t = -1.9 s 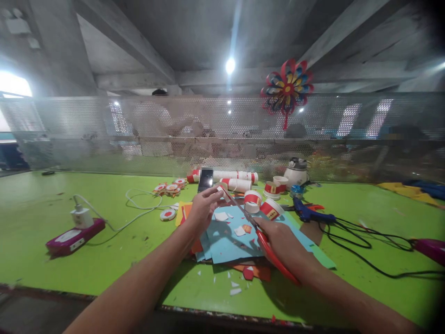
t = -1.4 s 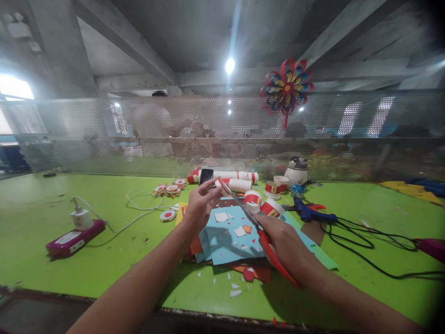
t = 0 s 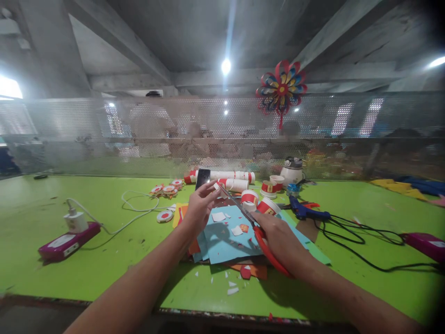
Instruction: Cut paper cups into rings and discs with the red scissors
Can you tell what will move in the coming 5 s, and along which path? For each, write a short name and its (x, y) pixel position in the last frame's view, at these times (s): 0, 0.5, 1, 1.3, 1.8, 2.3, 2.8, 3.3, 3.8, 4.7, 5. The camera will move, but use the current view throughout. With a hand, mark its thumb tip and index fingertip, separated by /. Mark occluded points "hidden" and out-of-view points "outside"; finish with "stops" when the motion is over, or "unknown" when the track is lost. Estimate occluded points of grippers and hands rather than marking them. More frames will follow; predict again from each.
right hand: (255, 227)/(244, 214) (257, 227)/(246, 220) (255, 227)/(243, 215) (254, 227)/(243, 211) (255, 226)/(244, 209) (258, 225)/(245, 211) (257, 226)/(246, 213) (256, 228)/(245, 210) (254, 227)/(243, 217) (253, 228)/(243, 221) (256, 229)/(244, 223)

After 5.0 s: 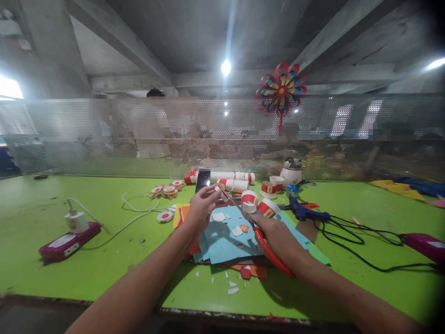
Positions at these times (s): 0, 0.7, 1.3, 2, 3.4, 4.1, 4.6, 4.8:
right hand: (256, 229)/(244, 224) (252, 229)/(242, 220) (255, 229)/(244, 224) (256, 229)/(246, 222) (257, 227)/(246, 214) (258, 227)/(248, 220) (258, 228)/(246, 214) (258, 229)/(244, 214)

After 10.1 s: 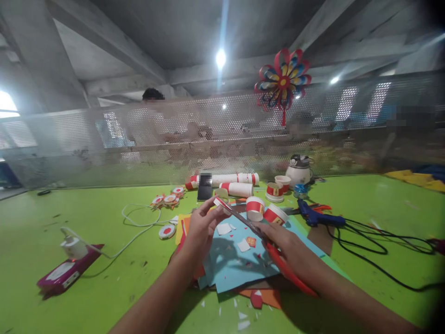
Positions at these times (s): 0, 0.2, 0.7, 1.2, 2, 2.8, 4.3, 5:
red-handled scissors: (265, 239) (267, 241) (270, 245) (270, 247) (272, 236) (273, 232) (266, 240) (267, 242)
left hand: (224, 207)/(223, 199) (225, 208)/(224, 197) (226, 208)/(224, 196) (225, 209)/(223, 198) (226, 208)/(221, 195) (228, 211)/(222, 197) (215, 204)/(219, 192) (217, 209)/(230, 206)
right hand: (264, 245)/(250, 227) (269, 245)/(254, 228) (273, 249)/(256, 230) (271, 249)/(256, 232) (269, 241)/(255, 223) (266, 235)/(258, 229) (268, 245)/(263, 235) (272, 248)/(264, 240)

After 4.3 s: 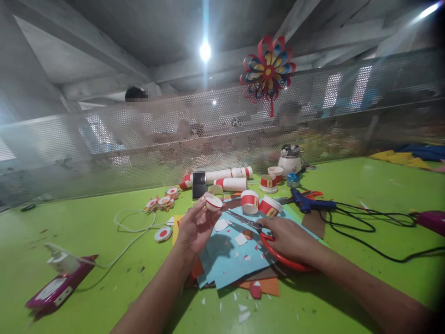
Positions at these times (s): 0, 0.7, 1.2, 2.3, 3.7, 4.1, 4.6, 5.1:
red-handled scissors: (261, 232) (263, 233) (264, 232) (269, 234) (270, 235) (272, 225) (261, 227) (267, 237)
red and white paper cup bottom: (213, 201) (216, 210) (227, 221) (240, 228) (211, 206) (205, 200) (206, 199) (209, 202)
left hand: (208, 202)/(211, 190) (208, 207)/(222, 203) (233, 232)/(237, 215) (249, 239)/(248, 220) (204, 201)/(214, 193) (198, 198)/(207, 188) (204, 204)/(211, 188) (214, 214)/(214, 190)
right hand: (264, 237)/(258, 227) (268, 239)/(260, 231) (269, 238)/(260, 227) (267, 230)/(266, 221) (291, 249)/(268, 227) (278, 238)/(267, 226) (272, 232)/(261, 240) (267, 251)/(265, 248)

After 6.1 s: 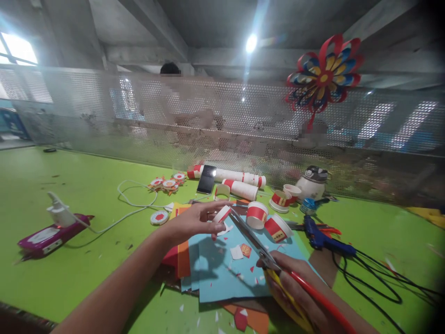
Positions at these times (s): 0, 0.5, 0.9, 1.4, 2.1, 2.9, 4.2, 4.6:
red-handled scissors: (271, 264) (272, 267) (272, 274) (270, 275) (272, 276) (273, 278) hidden (277, 275)
left hand: (225, 227)/(234, 205) (221, 223)/(230, 201) (221, 225)/(230, 207) (220, 224)/(229, 209) (221, 225)/(232, 210) (220, 224)/(229, 211) (220, 231)/(231, 214) (221, 230)/(231, 215)
right hand: (279, 273)/(261, 277) (279, 281)/(260, 277) (267, 298)/(258, 281) (265, 297)/(260, 289) (265, 295)/(262, 292) (269, 288)/(261, 286) unknown

